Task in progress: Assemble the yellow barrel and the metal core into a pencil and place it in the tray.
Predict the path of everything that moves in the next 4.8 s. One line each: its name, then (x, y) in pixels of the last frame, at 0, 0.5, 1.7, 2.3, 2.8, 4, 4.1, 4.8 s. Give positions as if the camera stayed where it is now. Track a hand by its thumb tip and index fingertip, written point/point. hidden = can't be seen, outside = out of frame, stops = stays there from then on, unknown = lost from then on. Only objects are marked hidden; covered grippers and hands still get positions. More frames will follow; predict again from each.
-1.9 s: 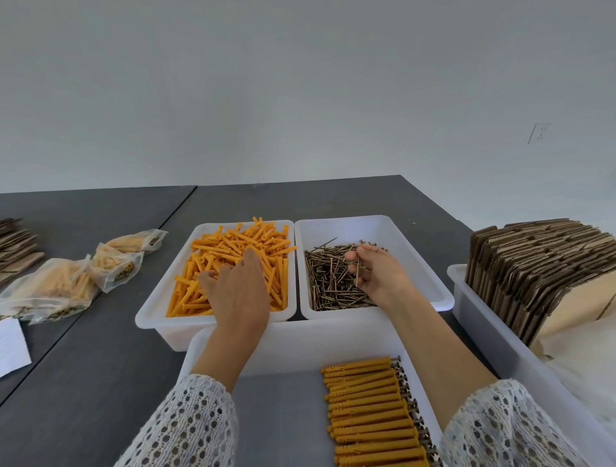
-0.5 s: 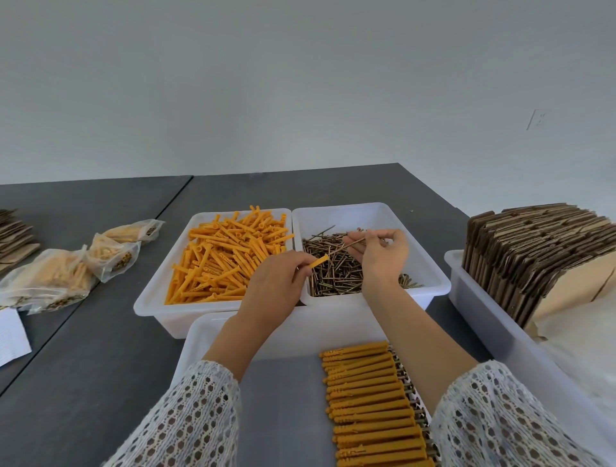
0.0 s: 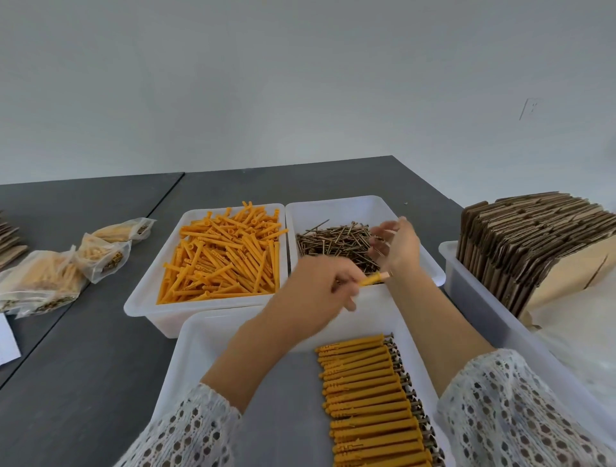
yellow plastic barrel: hidden hidden hidden hidden (269, 240) (306, 245) (307, 248) (319, 249)
metal screw core: hidden hidden hidden hidden (366, 236) (354, 234) (355, 235) (337, 219)
yellow plastic barrel: hidden hidden hidden hidden (294, 287) (315, 290) stops
left hand: (352, 282)/(366, 283) (367, 346)/(380, 340) (262, 263)/(260, 263) (253, 262)/(254, 260) (272, 246)/(268, 235) (302, 248)/(299, 248) (305, 251)/(301, 250) (323, 246)/(332, 249)
right hand: (398, 223)/(382, 228) (390, 230)/(381, 229) (323, 271)/(340, 279) (341, 249)/(340, 256) (369, 224)/(361, 237) (366, 229)/(356, 232) (369, 231)/(359, 232) (346, 211)/(328, 230)

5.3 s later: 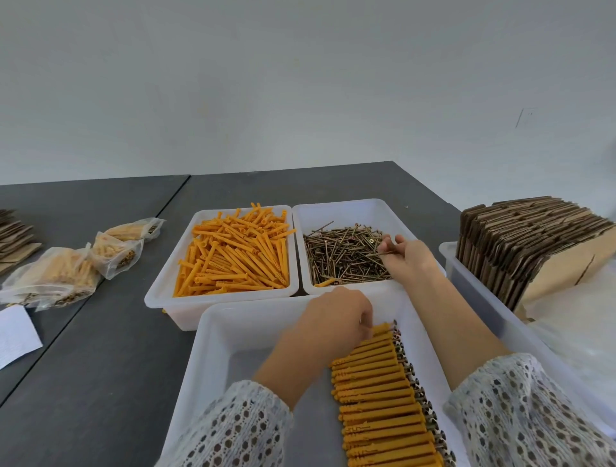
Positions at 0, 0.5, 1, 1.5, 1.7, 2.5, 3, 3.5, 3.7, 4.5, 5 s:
yellow plastic barrel: (325, 282) (325, 282) hidden hidden hidden hidden hidden (338, 250) (338, 248) hidden hidden
metal screw core: (389, 252) (385, 248) (387, 249) (381, 250) (378, 251) (378, 253) (380, 251) (360, 220) (349, 230) (404, 334) hidden
left hand: (370, 325)/(369, 324) (378, 329)/(385, 327) (336, 257)/(334, 264) (330, 271)/(314, 279) (331, 274)/(315, 276) (346, 267)/(339, 283) (337, 261)/(346, 266) (342, 251)/(342, 256) (343, 248)/(342, 256) (393, 322)/(384, 324) (305, 241)/(307, 248)
right hand: (392, 254)/(390, 237) (389, 236)/(386, 233) (393, 233)/(387, 232) (381, 229)/(375, 230) (379, 228)/(372, 233) (378, 228)/(370, 231) (380, 228)/(373, 231) (377, 193)/(373, 197) (357, 201)/(356, 208) (402, 231)/(383, 232) (345, 258)/(352, 260)

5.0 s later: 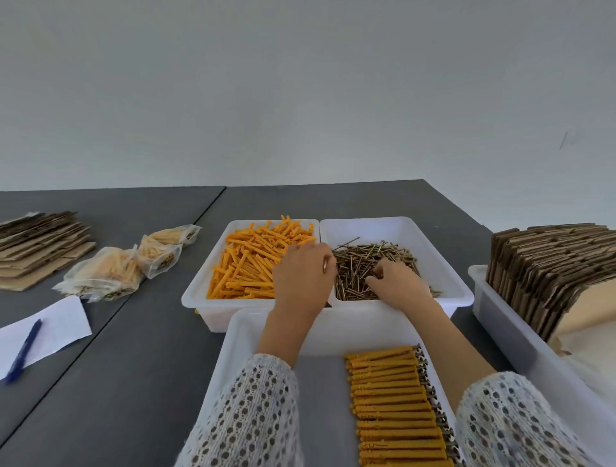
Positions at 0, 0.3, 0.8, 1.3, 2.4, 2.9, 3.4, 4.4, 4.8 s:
yellow plastic barrel: hidden hidden hidden (307, 259) (320, 261) (371, 244) hidden hidden hidden
metal screw core: hidden hidden hidden (380, 250) (350, 245) (380, 237) hidden hidden hidden
yellow plastic barrel: hidden hidden hidden hidden (356, 286) (356, 286) (356, 286) (348, 270) (345, 262)
left hand: (331, 255)/(332, 261) (294, 281)/(291, 285) (300, 280)/(306, 283) (291, 272)/(297, 264) (321, 260)/(312, 274) (375, 242)/(365, 260) (420, 355)/(409, 349) (340, 276)/(344, 258) (333, 268)/(341, 264)
right hand: (370, 274)/(376, 277) (371, 291)/(374, 288) (382, 287)/(383, 291) (391, 257)/(379, 255) (364, 233)/(348, 244) (426, 237)/(402, 245) (421, 254)/(403, 249) (364, 281)/(360, 286) (356, 252)/(350, 264)

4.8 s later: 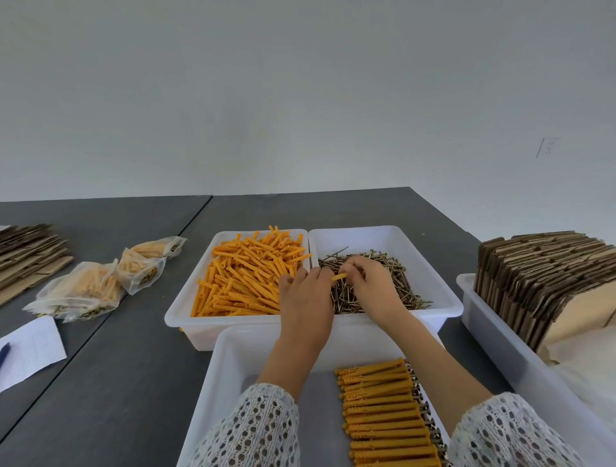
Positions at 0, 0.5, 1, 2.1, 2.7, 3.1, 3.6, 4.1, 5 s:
yellow plastic barrel: (335, 278) (325, 266) (326, 275) (376, 303) (379, 360) (380, 391) (380, 391) (380, 391) hidden
metal screw core: hidden hidden (375, 254) (401, 284) (412, 351) (420, 397) (420, 397) (420, 397) hidden
yellow plastic barrel: hidden hidden hidden hidden hidden hidden (300, 276) (316, 282) (415, 372)
metal screw core: hidden hidden hidden hidden hidden hidden (350, 287) (343, 264) (424, 369)
left hand: (322, 281)/(330, 277) (319, 271)/(325, 275) (316, 275)/(326, 275) (379, 308)/(379, 306) (402, 373)/(391, 364) (298, 286)/(289, 273) (303, 273)/(302, 276) (319, 278)/(318, 279) (407, 359)/(394, 364)
right hand: (346, 264)/(340, 276) (345, 299)/(358, 311) (391, 247)/(377, 249) (410, 256)/(386, 259) (382, 267)/(371, 271) (360, 306)/(360, 309) (353, 282)/(350, 289) (362, 246)/(351, 255) (400, 264)/(386, 262)

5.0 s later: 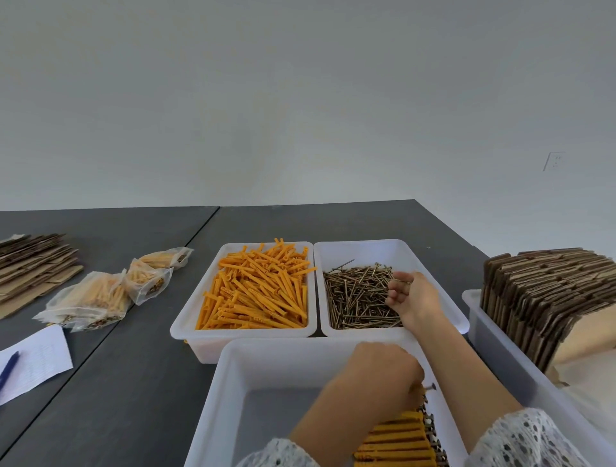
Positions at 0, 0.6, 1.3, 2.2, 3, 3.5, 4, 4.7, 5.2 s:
yellow plastic barrel: hidden hidden (300, 302) (318, 284) (308, 279) (313, 280) (326, 297) (329, 298) (378, 351)
metal screw core: hidden hidden hidden hidden hidden hidden (369, 281) (354, 283) (403, 325)
left hand: (412, 377)/(398, 382) (324, 291)/(326, 293) (293, 295)/(302, 292) (310, 293)/(308, 286) (307, 288)/(302, 294) (309, 289)/(306, 297) (321, 300)/(320, 295) (324, 300)/(325, 296) (376, 361)/(377, 357)
right hand: (405, 279)/(391, 276) (353, 310)/(357, 318) (359, 310)/(356, 318) (365, 283)/(357, 298) (333, 320)/(351, 335) (330, 299)/(362, 321) (397, 259)/(372, 282) (359, 258)/(343, 281) (422, 273)/(403, 274)

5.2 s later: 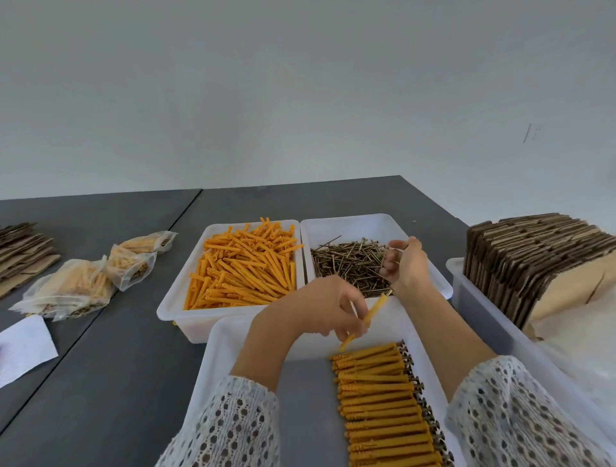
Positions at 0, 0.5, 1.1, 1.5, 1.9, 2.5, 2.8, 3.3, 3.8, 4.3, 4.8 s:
yellow plastic barrel: (366, 319) (392, 351) hidden hidden hidden hidden hidden hidden hidden hidden hidden
metal screw core: (390, 293) (402, 344) hidden hidden hidden hidden hidden hidden hidden hidden hidden
left hand: (365, 329)/(366, 325) (377, 357)/(375, 348) (426, 391)/(391, 334) (428, 404)/(393, 400) (424, 404)/(387, 341) (445, 419)/(393, 343) (432, 387)/(388, 330) (393, 401)/(366, 329) (364, 285)/(358, 290) (286, 282)/(297, 279) (285, 278)/(289, 271)
right hand: (408, 244)/(389, 246) (392, 252)/(377, 251) (381, 251)/(365, 256) (382, 251)/(365, 256) (382, 251)/(365, 256) (379, 252)/(365, 259) (379, 253)/(364, 259) (378, 256)/(363, 261) (355, 275)/(356, 279) (358, 290)/(358, 292) (362, 285)/(357, 288)

